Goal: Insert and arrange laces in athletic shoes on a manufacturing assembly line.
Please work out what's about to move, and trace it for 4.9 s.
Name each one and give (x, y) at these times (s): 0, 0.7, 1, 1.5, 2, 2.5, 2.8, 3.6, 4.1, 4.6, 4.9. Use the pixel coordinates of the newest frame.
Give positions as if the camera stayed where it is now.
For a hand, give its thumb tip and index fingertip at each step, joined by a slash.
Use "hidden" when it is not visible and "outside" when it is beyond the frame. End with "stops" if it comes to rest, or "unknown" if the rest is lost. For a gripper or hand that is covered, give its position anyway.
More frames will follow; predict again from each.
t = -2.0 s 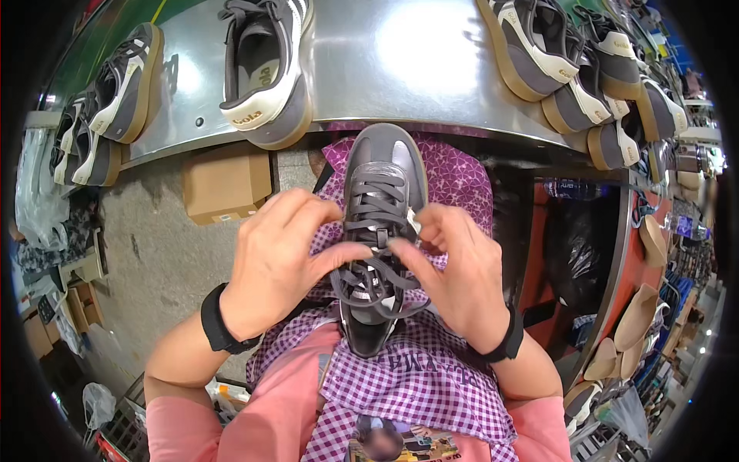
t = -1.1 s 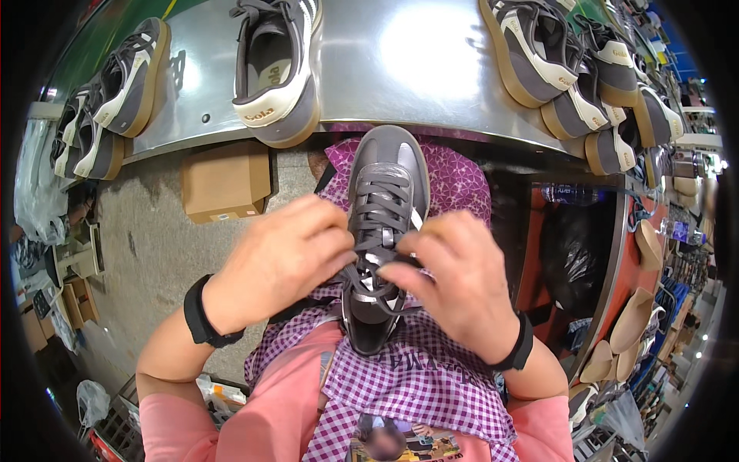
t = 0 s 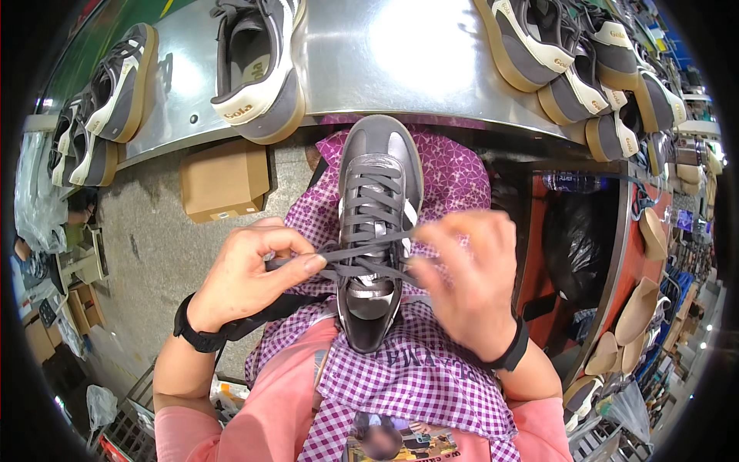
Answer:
grey sneaker with white stripes: (376, 225) (376, 228) (377, 228) (377, 225) (374, 226) (379, 223) (380, 225) (374, 225) (368, 216) (359, 212) (359, 205)
left hand: (315, 266)/(308, 262) (344, 321)/(335, 302) (350, 318)/(338, 297) (356, 306)/(357, 289) (331, 366)/(311, 356) (376, 306)/(377, 278) (275, 323)/(274, 301) (313, 285)/(324, 265) (418, 393)/(391, 379) (333, 245)/(337, 230) (322, 294)/(315, 291)
right hand: (415, 262)/(423, 232) (491, 324)/(471, 323) (420, 243)/(415, 219) (419, 230)/(431, 228) (405, 323)/(405, 314) (432, 287)/(428, 272) (436, 282)/(438, 249) (407, 320)/(403, 309) (447, 325)/(506, 226) (376, 275)/(392, 271) (377, 277)/(398, 226)

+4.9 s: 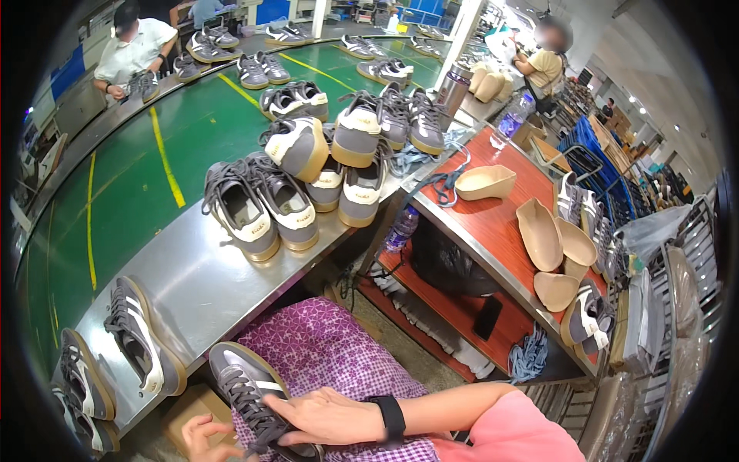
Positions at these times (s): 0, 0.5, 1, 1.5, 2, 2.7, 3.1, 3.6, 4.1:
grey sneaker with white stripes: (256, 398) (241, 356) (138, 272) (142, 199) (142, 199) (142, 199) (142, 199) (142, 199) hidden
grey sneaker with white stripes: (143, 335) (154, 343) (106, 280) (115, 227) (115, 227) (115, 227) (115, 227) hidden hidden
grey sneaker with white stripes: (357, 128) (357, 128) (357, 128) (360, 128) (340, 143) (219, 405) (257, 413) (237, 422) (246, 422)
grey sneaker with white stripes: (297, 144) (297, 144) (297, 144) (290, 145) (191, 182) (159, 329) stops
left hand: (252, 458)/(241, 458) (189, 396)/(155, 351) (142, 329)/(125, 311) (288, 162)/(265, 153) (203, 250)/(183, 222) (250, 434)/(194, 410) (290, 449)/(238, 415) (268, 460)/(254, 450) (249, 436)/(243, 438)
right hand: (287, 433)/(272, 398) (269, 382)/(247, 333) (290, 280)/(285, 259) (345, 154)/(367, 133) (344, 254)/(377, 213) (269, 435)/(242, 384) (308, 445)/(287, 414) (296, 453)/(279, 440) (262, 400)/(270, 396)

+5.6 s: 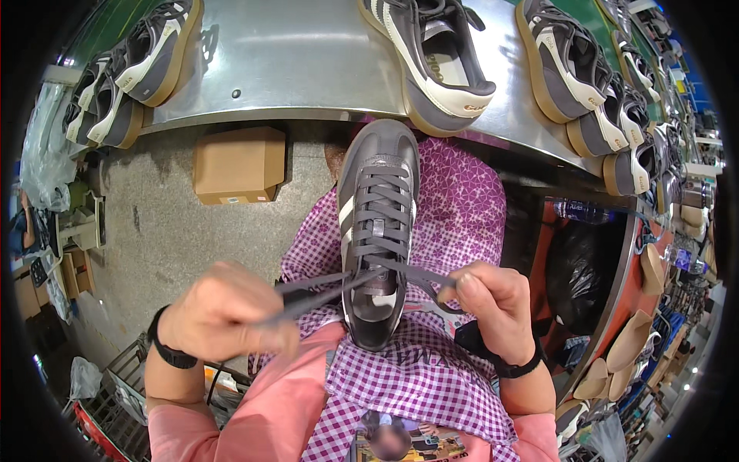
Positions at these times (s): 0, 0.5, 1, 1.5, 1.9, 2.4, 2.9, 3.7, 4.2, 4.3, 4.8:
grey sneaker with white stripes: (378, 229) (374, 227) (373, 229) (369, 232) (376, 230) (376, 230) (372, 228) (282, 40) stops
grey sneaker with white stripes: (433, 60) (433, 60) (433, 60) (433, 60) (433, 60) (433, 60) (433, 60) (415, 69) (398, 227) (401, 226) (404, 230)
left hand: (298, 363)/(301, 340) (390, 302)/(383, 281) (347, 292)/(335, 271) (342, 265)/(330, 232) (421, 426)/(420, 408) (346, 285)/(349, 266) (321, 279)/(291, 208) (319, 109)/(289, 12) (367, 285)/(365, 207) (365, 293)/(380, 245) (381, 233)/(388, 221)
right hand: (451, 285)/(434, 294) (437, 278)/(422, 291) (401, 334)/(398, 319) (472, 349)/(471, 327) (424, 305)/(402, 302) (407, 316)/(417, 312) (393, 289)/(415, 216) (440, 117)/(452, 75) (405, 294)/(423, 232) (420, 306)/(416, 265) (425, 233)/(425, 215)

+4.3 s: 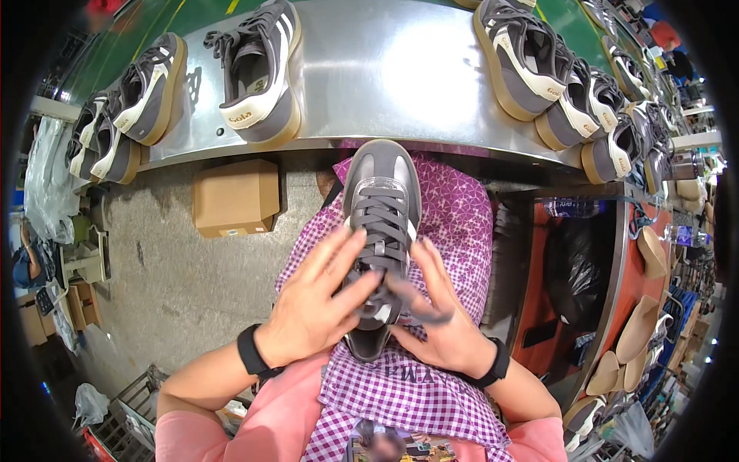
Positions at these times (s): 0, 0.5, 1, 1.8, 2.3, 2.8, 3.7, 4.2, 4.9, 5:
grey sneaker with white stripes: (379, 243) (378, 246) (377, 239) (376, 243) (380, 244) (379, 246) (375, 246) (378, 249) (371, 258) (369, 270)
left hand: (353, 310)/(361, 263) (360, 251)/(364, 239) (360, 264)/(345, 254) (317, 296)/(310, 292) (335, 317)/(329, 298) (332, 354)/(321, 349) (399, 421)/(400, 410) (345, 323)/(363, 300) outside/(439, 456) outside
right hand: (408, 319)/(397, 279) (402, 247)/(398, 230) (397, 263)/(416, 257) (450, 283)/(441, 279) (412, 339)/(414, 315) (418, 353)/(415, 331) (458, 280)/(444, 287) (442, 325)/(437, 313) (409, 332)/(395, 344) (386, 381)/(379, 379)

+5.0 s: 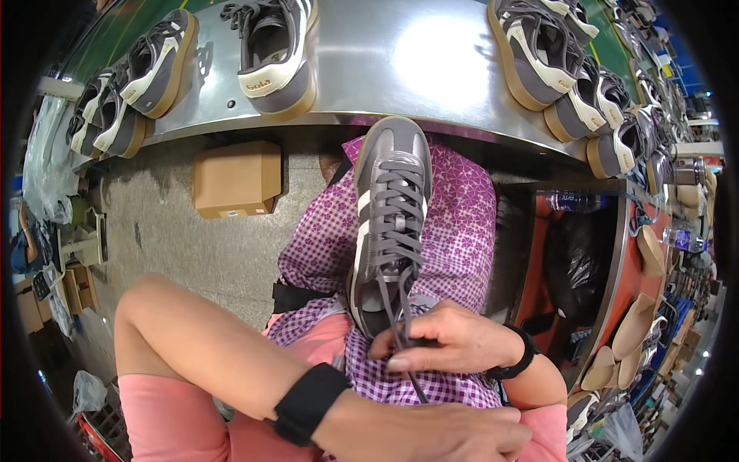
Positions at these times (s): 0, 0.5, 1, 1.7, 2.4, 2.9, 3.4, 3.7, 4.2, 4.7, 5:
grey sneaker with white stripes: (276, 53) (276, 53) (276, 53) (346, 34) outside outside hidden hidden hidden hidden hidden
grey sneaker with white stripes: (390, 225) (391, 221) (388, 222) (390, 77) outside outside hidden hidden hidden hidden hidden
grey sneaker with white stripes: (531, 52) (531, 52) (531, 52) (531, 52) (511, 51) (379, 219) stops
left hand: outside (347, 253)/(352, 236) (352, 239)/(358, 213) (355, 158)/(364, 98) (488, 55)/(478, 17) (355, 275)/(344, 204) (378, 292)/(393, 270) (373, 302)/(381, 288) (372, 221)/(375, 205) (374, 235)/(356, 220) (373, 228)/(356, 224)
right hand: (391, 357)/(383, 357) (430, 297)/(445, 300) (395, 283)/(420, 217) (440, 136)/(456, 89) (537, 187)/(542, 160) (392, 288)/(400, 242) (431, 226)/(437, 188) (404, 312)/(413, 298) (406, 225)/(409, 215) (404, 236)/(422, 231) (407, 231)/(423, 226)

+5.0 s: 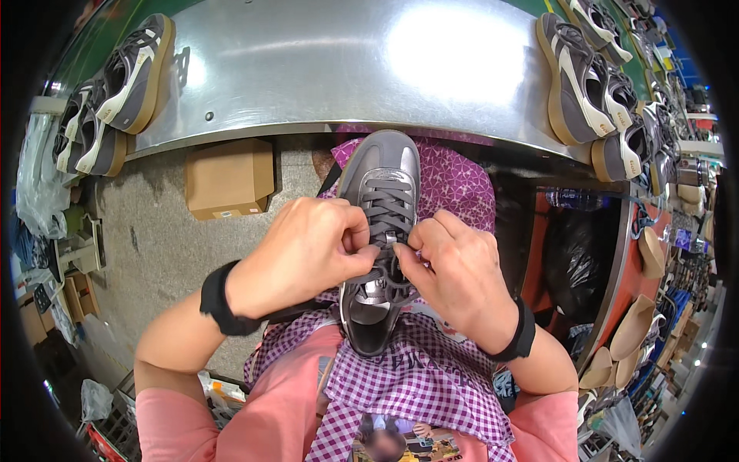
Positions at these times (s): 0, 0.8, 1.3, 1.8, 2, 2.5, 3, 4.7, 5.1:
grey sneaker with white stripes: (379, 237) (379, 237) (379, 238) (379, 236) (380, 237) (378, 238) (381, 241) (375, 221) (380, 235)
left hand: (368, 245)/(350, 240) (357, 295)/(342, 276) (356, 308)/(354, 273) (341, 327)/(321, 315) (323, 367)/(313, 345) (386, 309)/(383, 285) (358, 310)/(363, 280) (404, 292)/(396, 288) (363, 303)/(343, 217)
right hand: (405, 248)/(421, 242) (395, 276)/(412, 268) (402, 294)/(406, 261) (412, 343)/(415, 337) (439, 310)/(433, 313) (436, 297)/(432, 292) (423, 331)/(414, 332) (440, 273)/(440, 268) (389, 297)/(422, 227)

